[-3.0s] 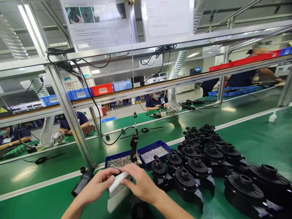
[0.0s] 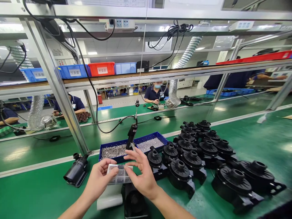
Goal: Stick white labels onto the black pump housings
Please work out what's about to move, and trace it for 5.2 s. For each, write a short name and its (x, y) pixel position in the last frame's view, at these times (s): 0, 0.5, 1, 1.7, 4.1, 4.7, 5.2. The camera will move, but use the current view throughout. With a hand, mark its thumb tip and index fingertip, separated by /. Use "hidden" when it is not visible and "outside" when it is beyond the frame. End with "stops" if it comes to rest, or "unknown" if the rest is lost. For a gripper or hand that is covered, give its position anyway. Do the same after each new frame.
white label backing strip: (115, 182) (114, 185) (105, 184) (101, 182) stops
black pump housing: (136, 203) (136, 203) (136, 203) (137, 201) (124, 167) stops
black pump housing: (156, 163) (156, 163) (156, 163) (156, 163) (148, 218) (136, 199) (136, 198)
small white label: hidden hidden (133, 155) outside hidden hidden hidden
small white label: hidden hidden hidden (149, 172) (146, 160) (141, 216) (138, 215)
small white label: (133, 146) (134, 148) (143, 140) (156, 169) (158, 158) (147, 177) (146, 177)
small white label: hidden hidden hidden (129, 189) hidden (125, 179) (127, 181)
left hand: (119, 166)/(117, 166) (118, 164)/(114, 173) (107, 161)/(111, 163) (137, 211)/(130, 195) unknown
right hand: (127, 167)/(134, 148) (129, 170)/(132, 158) (138, 158)/(146, 144) (148, 209)/(157, 172) (153, 189)/(158, 160) (142, 209)/(147, 179) (141, 208)/(146, 179)

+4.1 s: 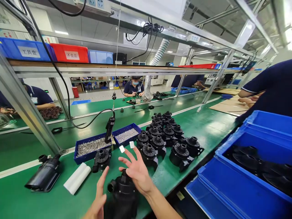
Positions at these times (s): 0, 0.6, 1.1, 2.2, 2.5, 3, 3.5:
black pump housing: (123, 195) (113, 183) (113, 182) (122, 155) stops
black pump housing: (149, 155) (149, 155) (149, 155) (147, 156) (128, 199) (113, 192) (113, 191)
small white label: (122, 148) (117, 196) (114, 196) hidden hidden hidden hidden
small white label: (132, 145) (123, 162) (122, 162) (153, 139) (135, 154) (118, 203) (116, 207)
small white label: hidden (102, 169) (105, 170) (125, 188) (119, 185) (109, 181) (109, 180)
right hand: (127, 170)/(132, 147) (118, 189)/(123, 164) (117, 189)/(122, 165) (146, 150)/(155, 140) (133, 178)/(138, 158) (119, 194)/(125, 204) (119, 200)/(121, 211)

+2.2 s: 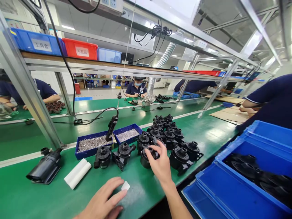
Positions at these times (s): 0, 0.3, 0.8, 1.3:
black pump housing: (148, 157) (128, 198) (114, 189) (114, 189)
small white label: (155, 141) (137, 154) (119, 201) (115, 204)
small white label: (125, 187) (120, 184) (110, 178) (110, 177)
left hand: (116, 201)/(126, 191) outside/(116, 189) (114, 196)/(112, 182) (114, 195)/(112, 181)
right hand: (148, 151)/(157, 142) (135, 177)/(139, 158) (120, 192)/(125, 202) (119, 197)/(120, 209)

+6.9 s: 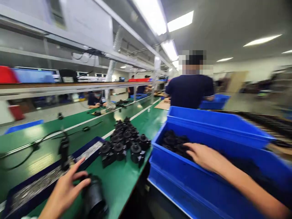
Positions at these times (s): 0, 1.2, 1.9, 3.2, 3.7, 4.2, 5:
white label backing strip: outside outside outside hidden hidden hidden (84, 192)
black pump housing: hidden (88, 199) (83, 201) (108, 184) (216, 164) hidden hidden
small white label: hidden (96, 195) (88, 213) hidden hidden hidden hidden
right hand: (184, 152)/(179, 149) (97, 187)/(104, 194) (88, 204)/(97, 213) (107, 208)/(114, 176) (211, 170)/(215, 163) (156, 167)/(154, 164) (81, 195)/(84, 197)

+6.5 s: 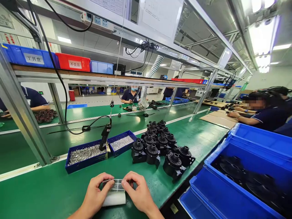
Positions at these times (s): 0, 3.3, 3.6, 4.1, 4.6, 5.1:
white label backing strip: (114, 192) (108, 170) stops
black pump housing: (138, 151) (147, 187) (139, 180) (140, 179) stops
small white label: hidden hidden (166, 160) (159, 161) hidden hidden
left hand: (114, 179)/(114, 181) (153, 196)/(146, 173) (142, 189)/(136, 171) (143, 190)/(139, 172) (142, 191)/(140, 174) (141, 192)/(141, 177)
right hand: (123, 181)/(123, 186) (155, 172)/(170, 157) (152, 190)/(166, 163) (149, 190)/(160, 164) (149, 194)/(155, 176) (140, 193)/(154, 162)

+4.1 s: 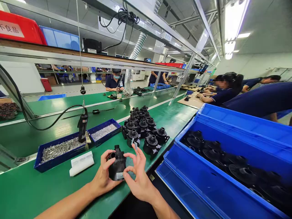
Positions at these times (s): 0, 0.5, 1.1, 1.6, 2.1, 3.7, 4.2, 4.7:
black pump housing: (117, 165) (116, 165) (116, 167) (114, 161) (108, 147) stops
black pump housing: (151, 145) (151, 145) (151, 145) (152, 145) (129, 170) (120, 167) (117, 159) (117, 159)
black pump housing: (133, 139) (133, 139) (133, 139) (133, 139) (133, 139) (133, 139) (135, 140) (144, 180)
small white label: hidden hidden hidden hidden (132, 136) (122, 180) hidden hidden
small white label: (136, 145) hidden hidden hidden (140, 136) hidden hidden (145, 140)
left hand: (122, 173)/(115, 159) (121, 173)/(116, 161) (120, 174)/(117, 163) (118, 168)/(122, 166) (125, 180)/(124, 172) (118, 174)/(120, 170) (126, 185)/(134, 190) unknown
right hand: (126, 172)/(135, 148) (125, 175)/(128, 160) (120, 176)/(132, 146) (149, 135)/(163, 127) (131, 154)/(141, 138) (122, 177)/(132, 152) (132, 140)/(136, 126) (138, 153)/(143, 142)

